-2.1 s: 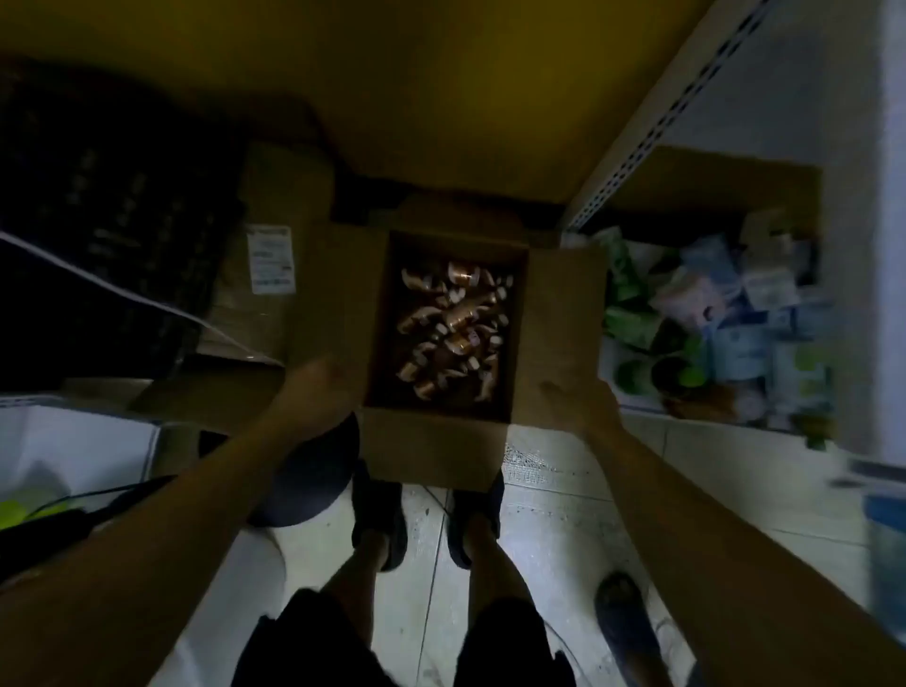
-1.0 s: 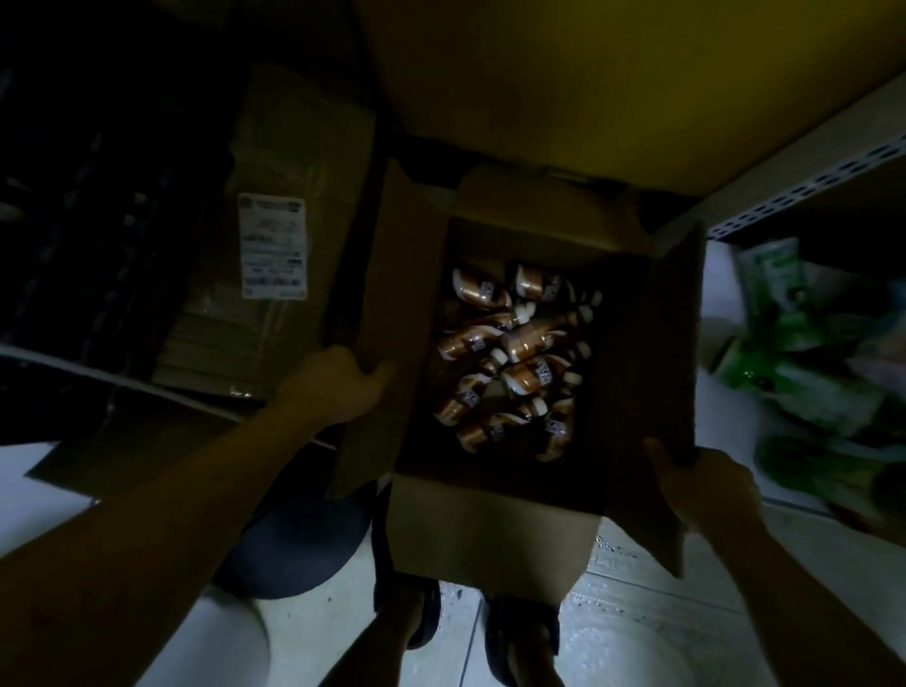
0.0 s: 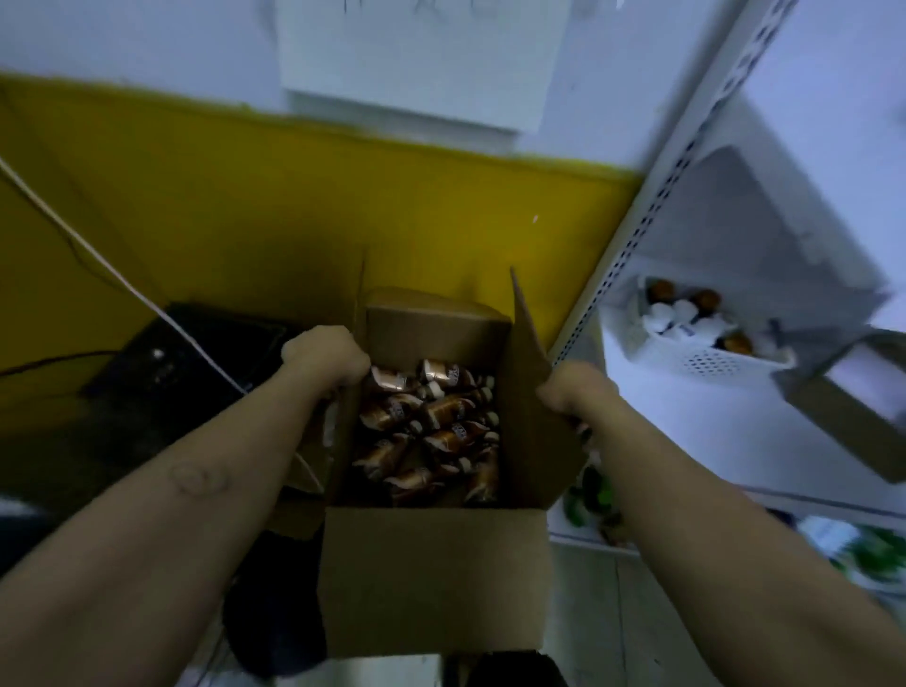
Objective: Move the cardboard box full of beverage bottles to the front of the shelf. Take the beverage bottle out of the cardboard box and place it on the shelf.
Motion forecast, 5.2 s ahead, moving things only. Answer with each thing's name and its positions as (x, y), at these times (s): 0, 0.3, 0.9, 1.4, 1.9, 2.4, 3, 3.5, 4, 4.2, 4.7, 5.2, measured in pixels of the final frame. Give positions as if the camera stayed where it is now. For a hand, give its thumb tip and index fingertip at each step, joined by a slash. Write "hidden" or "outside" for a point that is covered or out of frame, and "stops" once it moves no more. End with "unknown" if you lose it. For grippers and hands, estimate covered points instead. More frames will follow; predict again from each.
open cardboard box: (436, 453) (448, 473) outside outside outside outside outside outside outside outside stops
brown Nescafe bottle: (382, 455) (382, 455) (382, 455) (382, 455) (382, 455) (382, 455) (382, 455) (382, 455) (382, 455) (382, 455) (382, 455) outside
brown Nescafe bottle: (484, 476) (484, 476) (484, 476) (484, 476) (484, 476) (484, 476) (484, 476) (484, 476) (484, 476) (484, 476) (484, 476) outside
left hand: (359, 358)/(346, 376) (284, 386)/(265, 418) outside unknown
right hand: (540, 389)/(549, 407) (591, 403)/(613, 420) outside outside unknown

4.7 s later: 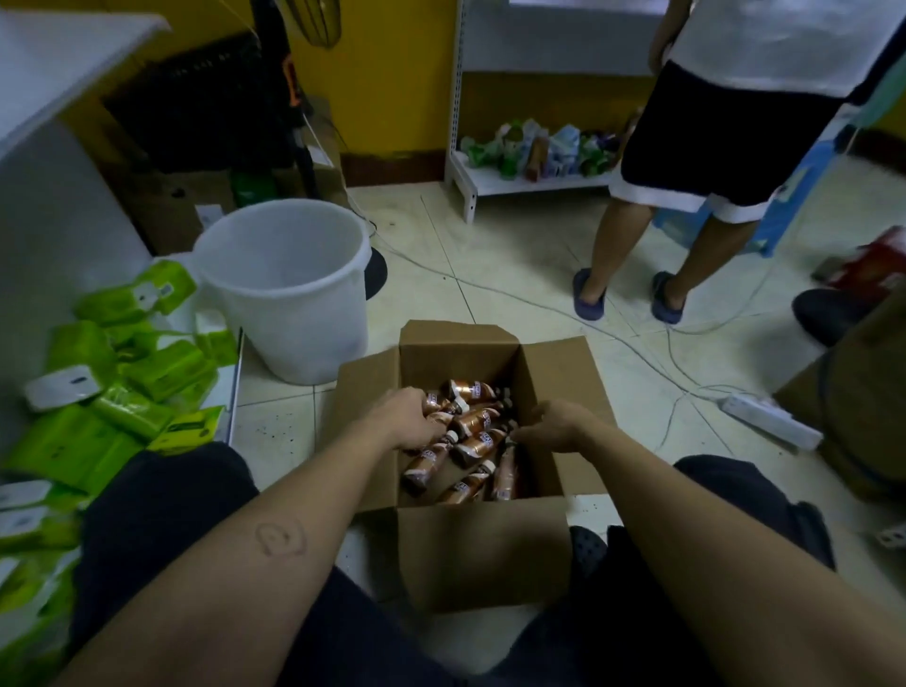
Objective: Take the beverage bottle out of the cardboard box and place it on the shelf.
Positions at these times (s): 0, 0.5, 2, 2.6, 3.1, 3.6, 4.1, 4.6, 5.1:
left hand: (449, 428)/(436, 418) (442, 471)/(417, 456) unknown
right hand: (512, 434)/(530, 423) (490, 479)/(508, 468) outside unknown

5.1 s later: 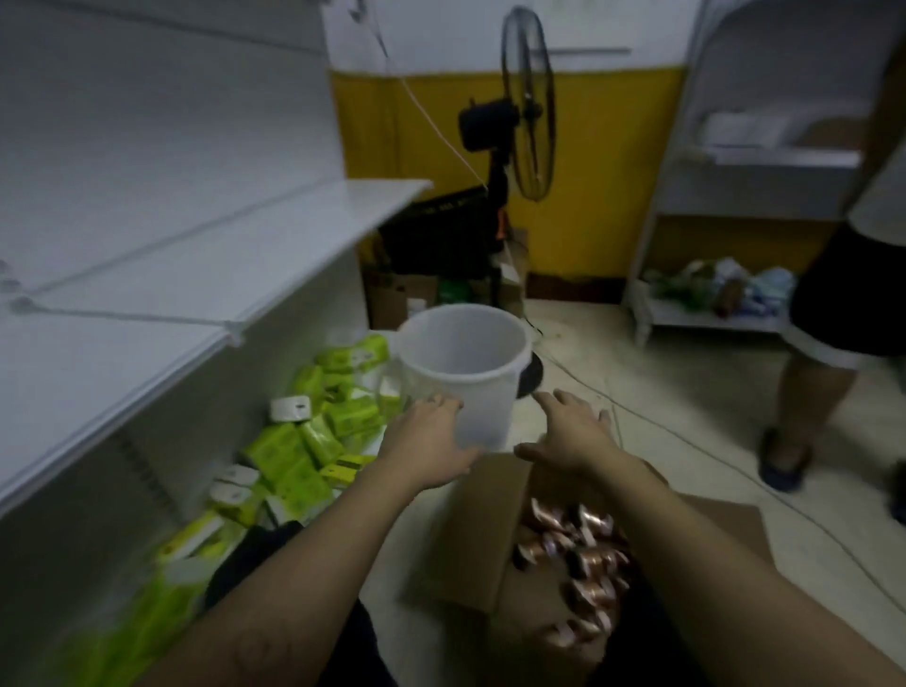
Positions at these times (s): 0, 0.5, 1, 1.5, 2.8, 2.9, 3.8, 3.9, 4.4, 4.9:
brown Nescafe bottle: (538, 550) (538, 550) (551, 539) (552, 556) outside outside outside outside outside outside
brown Nescafe bottle: (578, 630) (578, 630) (570, 623) (593, 631) outside outside outside outside outside outside
left hand: (488, 444)/(459, 398) (551, 537)/(541, 511) (545, 570)/(534, 529) (564, 577)/(536, 554) outside outside outside outside outside (384, 401)/(359, 349)
right hand: (510, 447)/(529, 391) (587, 560)/(619, 549) (550, 604)/(554, 622) (563, 614)/(607, 639) outside outside outside outside outside (390, 375)/(426, 306)

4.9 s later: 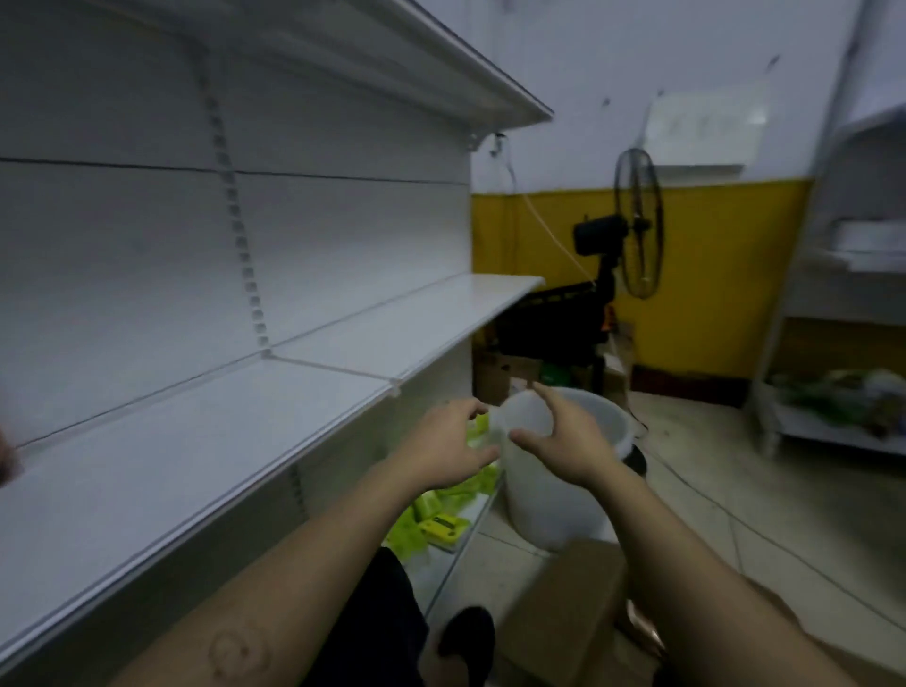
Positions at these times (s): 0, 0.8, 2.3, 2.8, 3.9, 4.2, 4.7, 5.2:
brown Nescafe bottle: (643, 623) (643, 623) (624, 512) (435, 307) outside outside outside outside
brown Nescafe bottle: hidden (698, 686) (674, 532) (471, 306) (52, 363) (57, 359) (56, 337) (56, 337)
left hand: (501, 447)/(484, 407) (669, 641)/(656, 620) (638, 544)/(618, 522) (461, 338)/(436, 321) (40, 414)/outside (45, 407)/(13, 389) (130, 386)/(103, 371) (510, 422)/(498, 384)
right hand: (506, 430)/(537, 381) outside (640, 559)/(671, 543) (455, 354)/(482, 313) (71, 421)/(89, 367) (101, 414)/(115, 350) (128, 385)/(173, 318) (510, 434)/(546, 395)

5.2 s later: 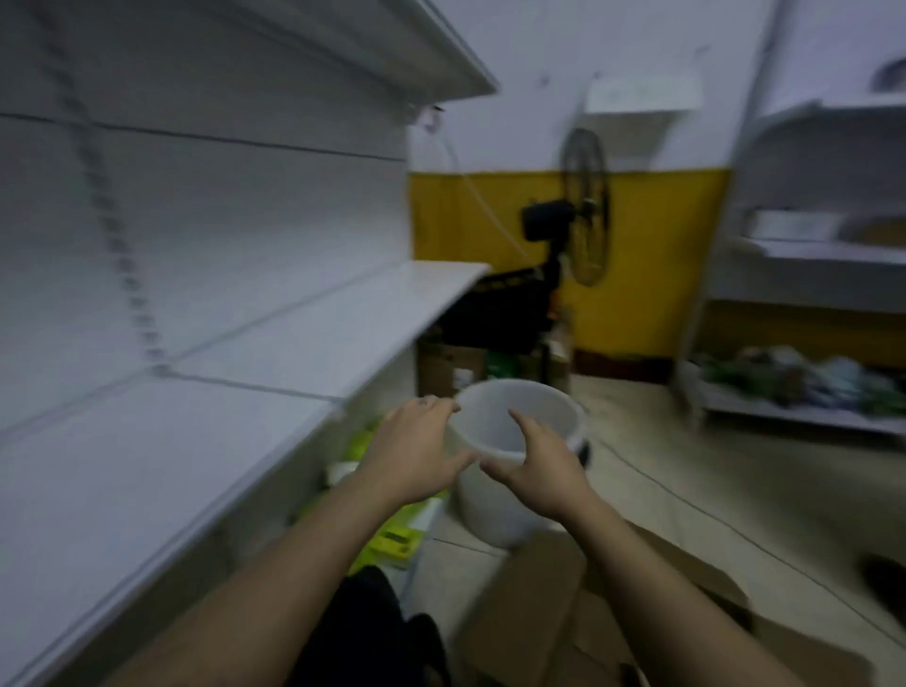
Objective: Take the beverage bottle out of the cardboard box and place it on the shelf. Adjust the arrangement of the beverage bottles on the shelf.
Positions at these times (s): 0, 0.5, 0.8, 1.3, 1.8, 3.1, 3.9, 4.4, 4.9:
brown Nescafe bottle: hidden (662, 627) (662, 627) (661, 632) (636, 642) (141, 283) outside outside outside
brown Nescafe bottle: (643, 680) (643, 680) (643, 680) (658, 682) (655, 682) (227, 285) (53, 371) (34, 364) outside
left hand: (480, 447)/(460, 399) (678, 595)/(661, 556) (658, 636)/(640, 608) (648, 645)/(644, 611) (639, 652)/(611, 648) (204, 347)/(131, 240) outside outside outside
right hand: (478, 458)/(512, 406) (694, 630)/(713, 624) (674, 683)/(689, 683) (637, 653)/outside (633, 664)/(650, 673) (229, 348)/(231, 282) (49, 421)/(57, 363) (1, 430)/(33, 345) outside

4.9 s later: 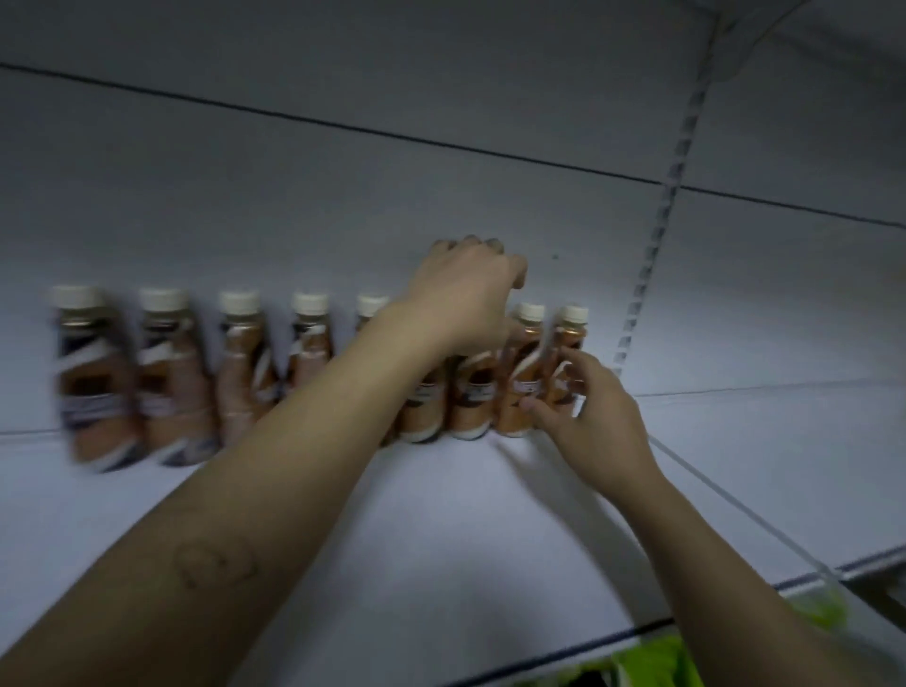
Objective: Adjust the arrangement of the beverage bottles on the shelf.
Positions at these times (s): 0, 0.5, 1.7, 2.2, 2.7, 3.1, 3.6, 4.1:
brown Nescafe bottle: (245, 368) (245, 368) (256, 376) (263, 382) (262, 393) stops
brown Nescafe bottle: (309, 347) (309, 347) (316, 374) (315, 372) (316, 373) (318, 375) (320, 377) (324, 399)
brown Nescafe bottle: (368, 323) (368, 323) (368, 323) (368, 323) (368, 323) (368, 323) (374, 371) (376, 372)
brown Nescafe bottle: (422, 399) (422, 399) (422, 399) (422, 399) (422, 399) (422, 399) (422, 399) (417, 368)
left hand: (526, 320)/(521, 277) (210, 317)/(199, 269) (274, 296)/(261, 252) (278, 313)/(282, 290) (310, 302)/(327, 269) (332, 325)/(340, 294) (353, 319)/(318, 300) (396, 309)/(423, 267)
right hand: (523, 401)/(548, 354) (271, 372)/(290, 310) (316, 345)/(308, 318) (313, 347)/(335, 308) (316, 352)/(337, 303) (315, 359)/(334, 301) (367, 335)/(392, 301) (434, 296)/(442, 293)

